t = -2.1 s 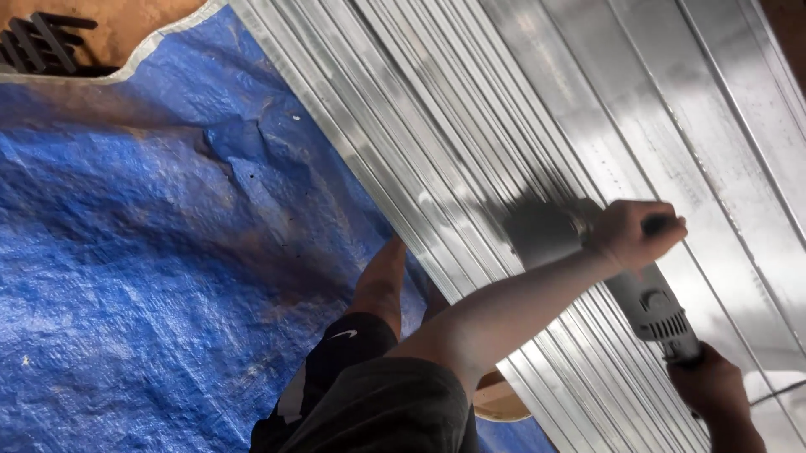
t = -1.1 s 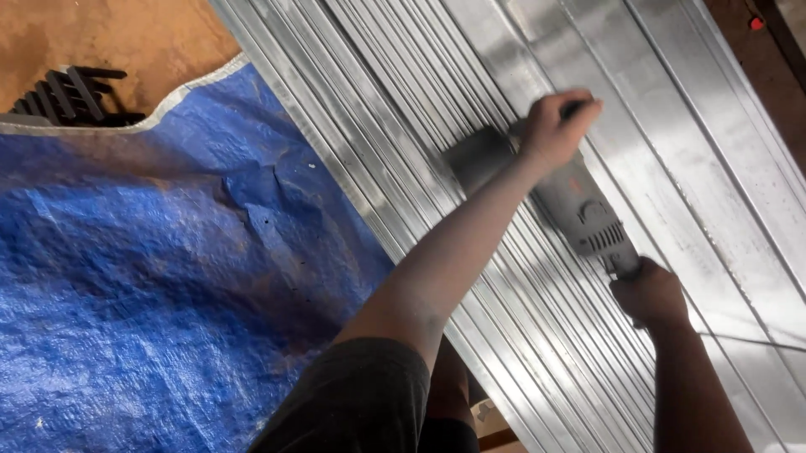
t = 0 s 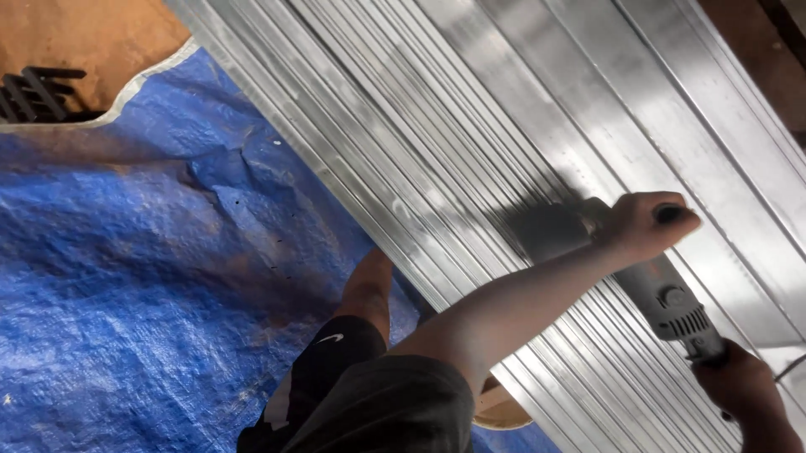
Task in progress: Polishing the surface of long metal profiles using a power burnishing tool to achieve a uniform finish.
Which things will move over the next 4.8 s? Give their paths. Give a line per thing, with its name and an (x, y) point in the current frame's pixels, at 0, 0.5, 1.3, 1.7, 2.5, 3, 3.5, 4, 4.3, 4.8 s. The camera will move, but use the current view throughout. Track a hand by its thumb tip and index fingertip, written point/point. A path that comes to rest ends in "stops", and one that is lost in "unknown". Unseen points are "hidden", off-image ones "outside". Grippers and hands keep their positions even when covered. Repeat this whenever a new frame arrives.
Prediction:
grey power burnishing tool: (642, 274) (665, 263) (483, 1) (559, 105) (675, 267) (542, 97) (527, 59) (627, 234) (692, 323) (640, 243)
left hand: (693, 218)/(683, 234) (742, 196)/(721, 217) outside outside/(565, 23) (736, 209)/(721, 228) outside/(574, 5) outside (679, 165)/(673, 170) (780, 274)/(756, 289) (709, 180)/(700, 193)
right hand: (697, 362)/(700, 356) (719, 363)/(724, 362) (569, 105)/(573, 108) (637, 190)/(634, 190) (731, 359)/(731, 356) (613, 186)/(617, 184) (605, 154)/(604, 151) (684, 325)/(685, 324) (719, 421)/(720, 417) (672, 338)/(670, 333)

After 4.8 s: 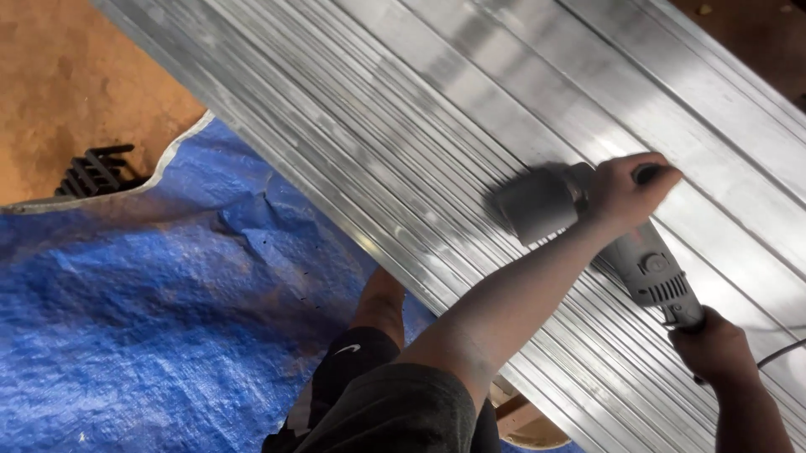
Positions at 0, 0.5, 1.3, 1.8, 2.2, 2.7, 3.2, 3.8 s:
grey power burnishing tool: (627, 243) (445, 97) (489, 107) (532, 164) (447, 72) outside (433, 43) (543, 158)
left hand: (672, 175)/(667, 189) (423, 2)/(425, 20) (474, 2)/(484, 22) (523, 73)/(526, 96) outside outside outside (547, 57)/(541, 79)
right hand: (681, 337)/(683, 331) (525, 175)/(534, 171) (570, 187)/(585, 184) (611, 244)/(624, 245) (524, 139)/(536, 139) (442, 42)/(451, 43) (509, 118)/(521, 112) (613, 248)/(628, 244)

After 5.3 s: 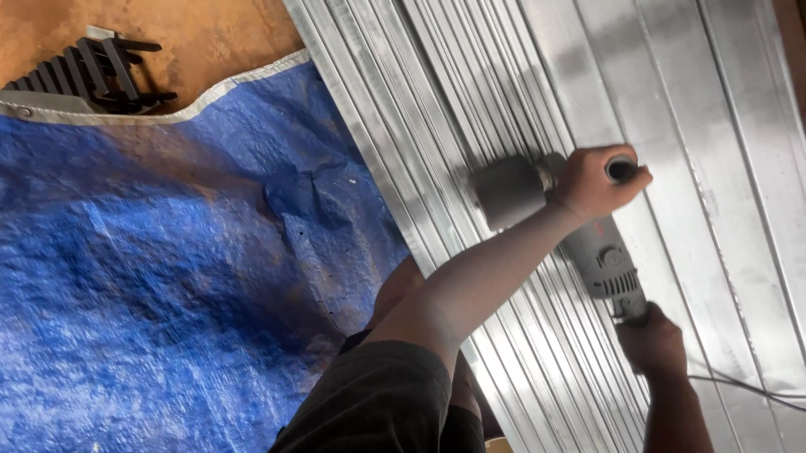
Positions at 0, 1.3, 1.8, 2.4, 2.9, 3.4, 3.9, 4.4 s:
grey power burnishing tool: (589, 235) (580, 152) (605, 191) (656, 329) (619, 138) outside (606, 96) (649, 223)
left hand: (648, 171)/(639, 174) (644, 57)/(629, 72) (684, 111)/(670, 119) (746, 285)/(726, 293) (694, 43)/(677, 53) outside outside/(673, 3) (739, 151)/(719, 163)
right hand: (628, 328)/(634, 316) (616, 258)/(621, 250) (635, 289)/(638, 281) (657, 422)/(668, 408) (652, 238)/(654, 230) (595, 69)/(596, 71) (639, 207)/(639, 201) (667, 325)/(669, 321)

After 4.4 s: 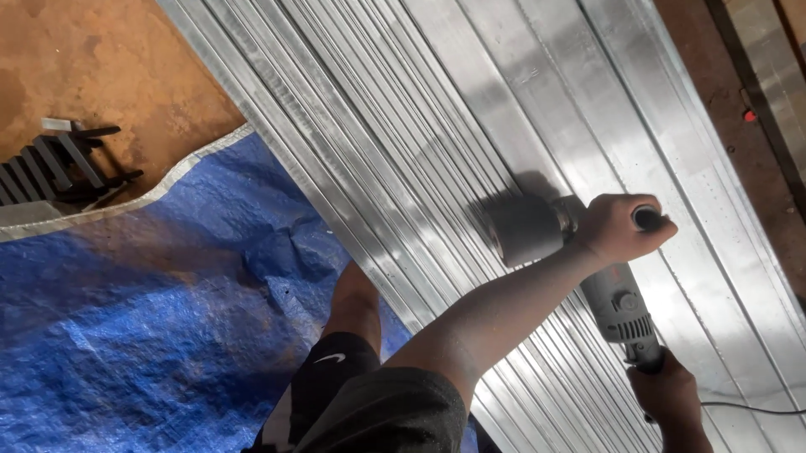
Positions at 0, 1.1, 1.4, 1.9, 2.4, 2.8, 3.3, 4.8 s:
grey power burnishing tool: (606, 279) (453, 4) (493, 75) (568, 239) (487, 165) (427, 28) (454, 101) (400, 62)
left hand: (668, 222)/(654, 231) outside outside (613, 164)/(600, 178) (515, 72)/(509, 85) outside outside/(485, 8) outside
right hand: (638, 370)/(641, 361) (518, 113)/(518, 111) (544, 181)/(549, 178) (611, 336)/(617, 328) (542, 256)/(549, 256) (483, 139)/(491, 136) (504, 200)/(508, 198) (466, 167)/(474, 161)

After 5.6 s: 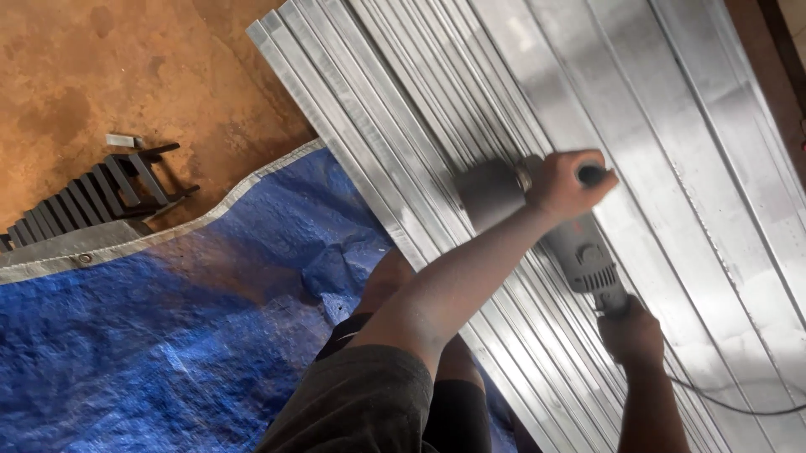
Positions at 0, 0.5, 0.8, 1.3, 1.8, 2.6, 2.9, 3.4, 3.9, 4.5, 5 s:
grey power burnishing tool: (569, 233) (638, 331) (634, 270) (548, 56) (516, 6) (603, 173) (571, 130) outside outside (552, 61) outside
left hand: (613, 174)/(606, 171) (708, 293)/(696, 301) (709, 215)/(694, 219) outside unknown
right hand: (609, 320)/(617, 309) (655, 420)/(659, 409) (661, 368)/(657, 359) (593, 166)/(598, 161) (576, 96)/(575, 96) (646, 273)/(649, 271) (616, 229)/(614, 228) (542, 69)/(546, 68) (518, 26)/(519, 25) (590, 171)/(589, 172) (547, 80)/(549, 83)

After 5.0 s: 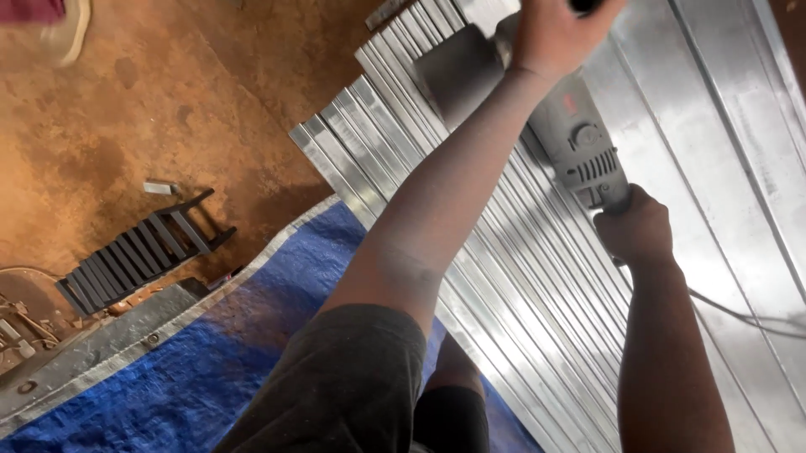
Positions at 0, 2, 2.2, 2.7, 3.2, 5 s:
grey power burnishing tool: (559, 109) (521, 148) (543, 215) (525, 207) (473, 108) (528, 130)
right hand: (614, 223)/(612, 214) (572, 249)/(574, 235) (587, 304)/(593, 289) (570, 297)/(573, 286) (527, 210)/(528, 198) (568, 236)/(566, 224)

